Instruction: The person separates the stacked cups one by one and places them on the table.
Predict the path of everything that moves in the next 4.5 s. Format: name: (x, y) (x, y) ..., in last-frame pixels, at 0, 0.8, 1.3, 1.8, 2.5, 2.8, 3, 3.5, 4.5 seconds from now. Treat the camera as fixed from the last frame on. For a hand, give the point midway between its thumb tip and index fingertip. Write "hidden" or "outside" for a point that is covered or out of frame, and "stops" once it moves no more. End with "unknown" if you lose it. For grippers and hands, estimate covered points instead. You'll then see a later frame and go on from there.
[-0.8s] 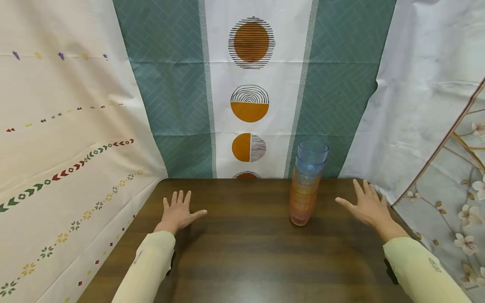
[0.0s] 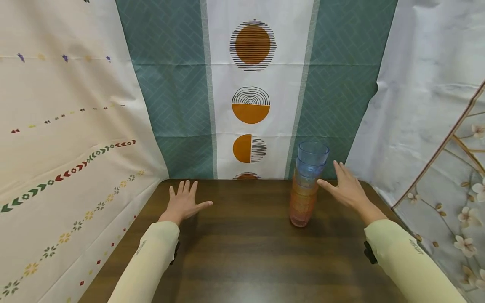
translucent blue cup: (312, 159) (312, 159) (312, 159) (312, 159) (312, 159) (312, 159) (312, 159) (312, 158) (262, 125)
right hand: (326, 170) (314, 165) unknown

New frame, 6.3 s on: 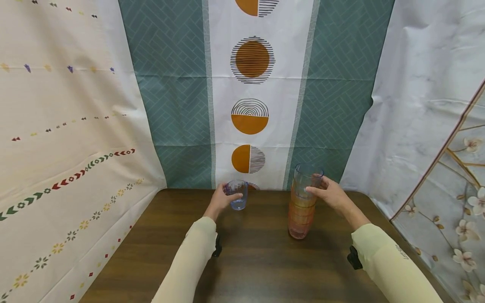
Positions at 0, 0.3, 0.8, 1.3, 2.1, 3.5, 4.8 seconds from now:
translucent blue cup: (237, 194) (238, 201) (238, 207) stops
left hand: (232, 189) (233, 195) (233, 202) (231, 202) (229, 180) (260, 158) (298, 168)

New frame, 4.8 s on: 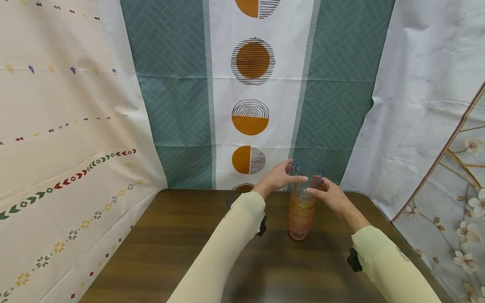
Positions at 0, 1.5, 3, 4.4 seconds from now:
translucent blue cup: (307, 181) (308, 181) (269, 146) (213, 169)
left hand: (297, 169) (304, 172) (263, 135) (206, 160)

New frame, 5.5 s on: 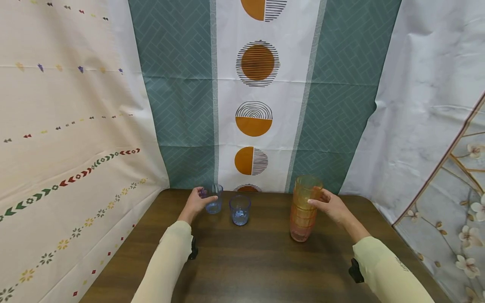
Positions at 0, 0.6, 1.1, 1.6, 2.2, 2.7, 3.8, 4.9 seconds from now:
translucent blue cup: (212, 199) (213, 208) stops
left hand: (206, 193) (207, 203) (206, 205) unknown

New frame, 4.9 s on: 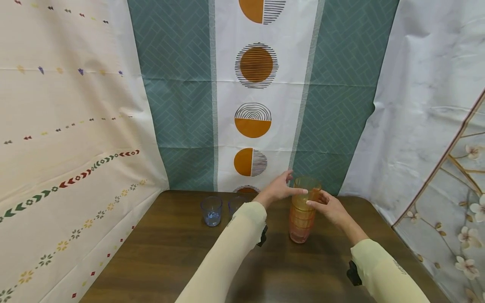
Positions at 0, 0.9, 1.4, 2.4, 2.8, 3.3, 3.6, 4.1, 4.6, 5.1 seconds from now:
translucent yellow cup: (306, 193) (306, 193) (305, 191) (299, 171) (280, 161) (258, 158) (251, 161) (242, 170) (239, 184) (237, 196)
left hand: (297, 180) (304, 186) (302, 184) (293, 161) (275, 152) (253, 149) (246, 152) (237, 162) (233, 176) (231, 189)

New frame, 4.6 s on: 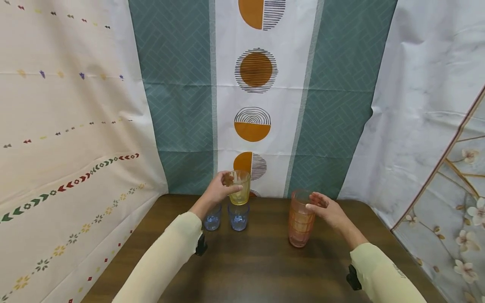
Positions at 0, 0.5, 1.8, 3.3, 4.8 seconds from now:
translucent yellow cup: (239, 188) (236, 200) (235, 226) (236, 236) (240, 238)
left hand: (233, 180) (231, 192) (232, 219) (232, 231) (249, 193)

